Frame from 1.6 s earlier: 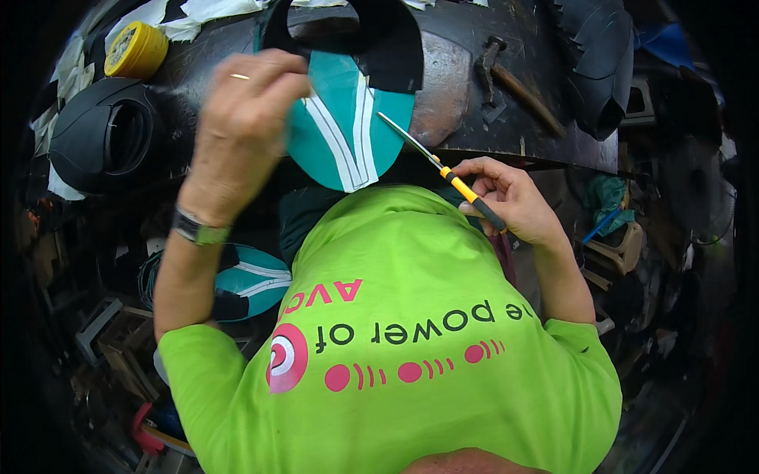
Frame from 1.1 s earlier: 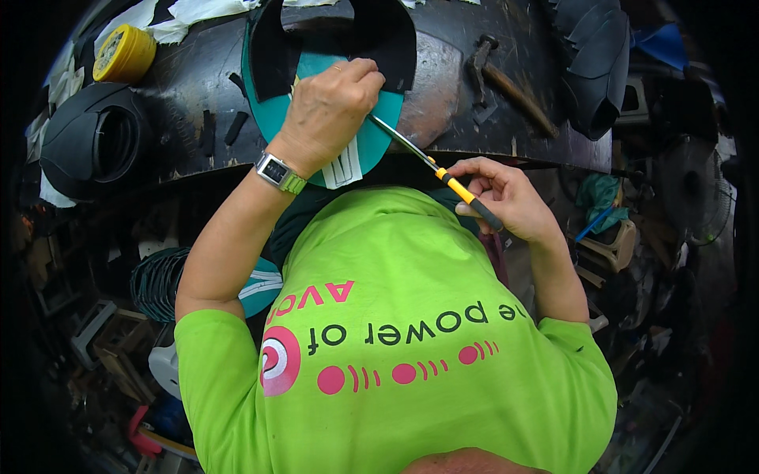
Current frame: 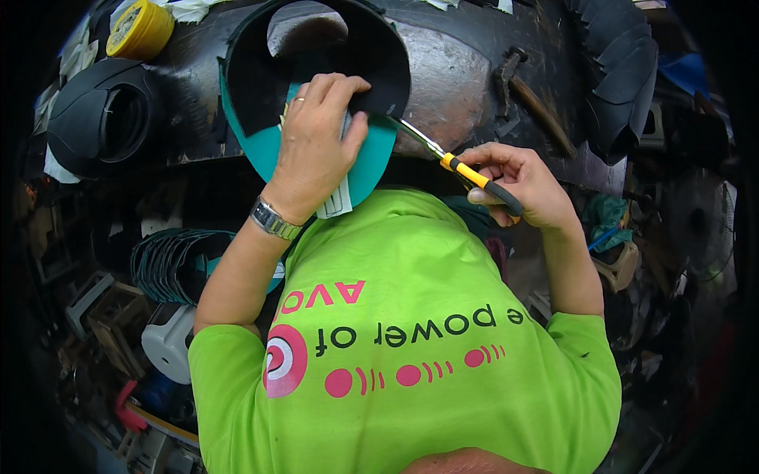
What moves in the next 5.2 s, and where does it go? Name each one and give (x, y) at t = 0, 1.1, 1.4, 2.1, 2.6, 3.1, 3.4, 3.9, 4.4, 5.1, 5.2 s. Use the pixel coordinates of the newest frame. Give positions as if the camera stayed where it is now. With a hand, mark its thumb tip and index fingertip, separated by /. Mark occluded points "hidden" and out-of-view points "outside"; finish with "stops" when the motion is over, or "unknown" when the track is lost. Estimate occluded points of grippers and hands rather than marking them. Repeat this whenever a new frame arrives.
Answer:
yellow and black scissors: (445, 156) (437, 169) (438, 166) (442, 169) (430, 170) (431, 174) (431, 172) (432, 142) (445, 127) stops
teal and black shoe upper: (320, 95) (302, 96) (304, 96) (310, 101) (318, 101) (318, 102) (317, 103) (306, 113) (306, 113) (319, 107) (316, 103)
left hand: (361, 113)/(364, 87) (348, 147)/(357, 130) (349, 147)/(358, 133) (353, 148)/(361, 135) (362, 160)/(370, 148) (359, 160)/(369, 146) (357, 167)/(368, 157) (182, 172)/(167, 157) (344, 91)/(323, 78) (344, 38)/(385, 24) (337, 37)/(369, 30)
right hand: (466, 200)/(456, 165) (489, 186)/(442, 172) (491, 189)/(443, 175) (472, 218)/(450, 173) (468, 201)/(443, 174) (468, 204)/(442, 178) (458, 213)/(442, 179) (482, 168)/(451, 132) (480, 152)/(464, 123) (483, 152)/(460, 117) (484, 157)/(460, 118)

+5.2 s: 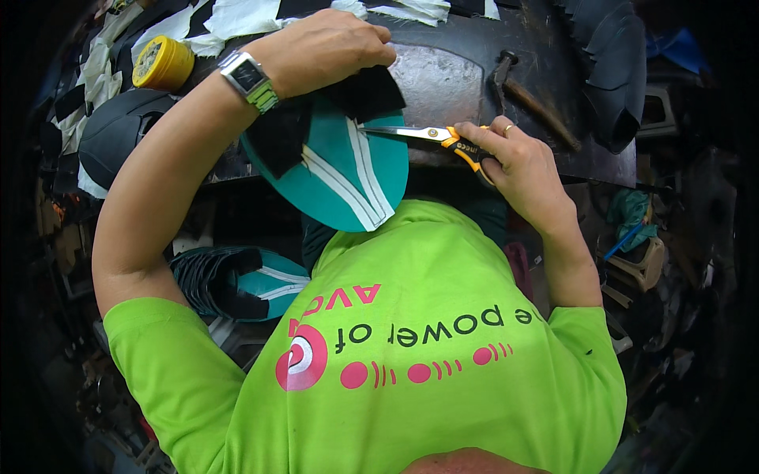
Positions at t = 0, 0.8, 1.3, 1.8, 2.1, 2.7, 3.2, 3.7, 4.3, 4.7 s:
yellow and black scissors: (444, 135) (485, 137) (480, 145) (431, 25) (385, 39) (427, 27) (489, 123) (471, 122) (478, 133) (502, 132)
teal and black shoe upper: (330, 124) (390, 139) (385, 145) (394, 143) (386, 157) (386, 154) (383, 145) (383, 146) (389, 137) (396, 84)
left hand: (342, 63)/(369, 54) (381, 68)/(388, 58) (382, 90)/(393, 81) (381, 74)/(388, 66) (381, 77)/(386, 68) (368, 110)/(392, 77) (377, 92)/(387, 79) (381, 89)/(386, 79) (357, 241)/(383, 206) (340, 122)/(356, 112)
right hand: (488, 160)/(460, 126) (518, 173)/(503, 136) (513, 179)/(497, 141) (431, 68)/(435, 25) (397, 83)/(390, 46) (423, 40)/(418, 15) (511, 155)/(499, 110) (504, 143)/(479, 106) (506, 159)/(491, 122) (512, 186)/(504, 137)

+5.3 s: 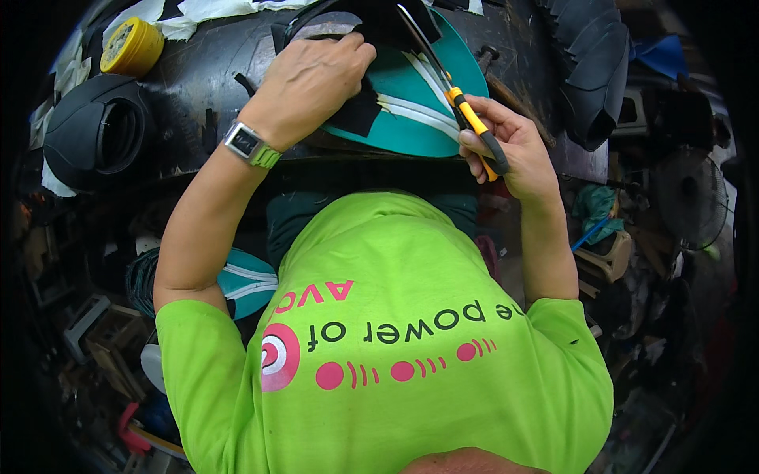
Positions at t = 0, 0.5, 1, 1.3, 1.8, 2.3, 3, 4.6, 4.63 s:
yellow and black scissors: (454, 94) (434, 139) (422, 152) (427, 175) (428, 173) (423, 172) (423, 176) (430, 159) (432, 162)
teal and black shoe upper: (379, 77) (369, 82) (364, 83) (363, 80) (357, 80) (359, 82) (358, 83) (353, 84) (352, 84)
left hand: (362, 68)/(364, 59) (306, 119)/(329, 87) (314, 121)/(324, 104) (316, 99)/(320, 78) (320, 128)/(331, 97) (325, 111)/(330, 87) (332, 94)/(329, 86) (317, 122)/(318, 112) (315, 120)/(317, 110)
right hand: (455, 134)/(452, 101) (444, 167)/(431, 151) (438, 189)/(424, 165) (441, 206)/(430, 184) (442, 204)/(430, 185) (435, 206)/(426, 184) (437, 210)/(426, 185) (451, 192)/(434, 167) (458, 190)/(439, 159)

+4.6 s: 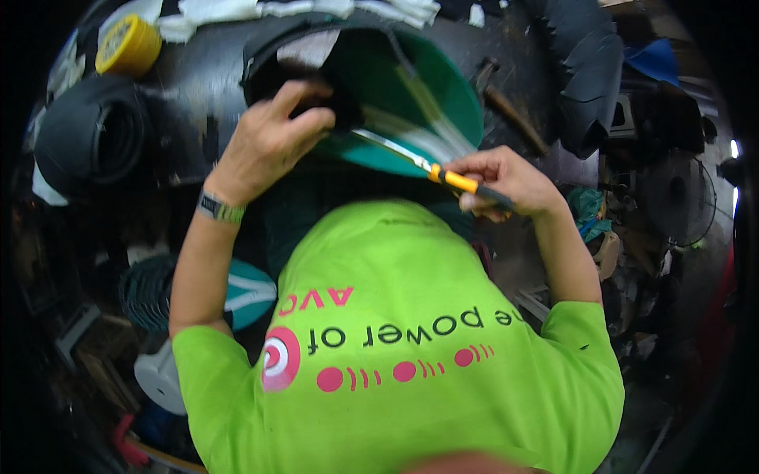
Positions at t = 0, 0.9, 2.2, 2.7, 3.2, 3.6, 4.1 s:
yellow and black scissors: (434, 172) hidden hidden (528, 82) stops
teal and black shoe upper: (363, 95) (391, 66) stops
black patch with white cloth: hidden outside outside outside (515, 148) (373, 121) (376, 129)
left hand: (320, 129)/(324, 119) (269, 13)/(264, 9) (314, 17)/outside (313, 11)/outside (458, 153)/(470, 109) (337, 112)/(333, 92) (287, 111)/(317, 97)
right hand: (462, 200)/(441, 169) (453, 12)/(451, 1) outside outside (545, 121)/(515, 37) (424, 127)/(416, 102) (432, 122)/(441, 107)

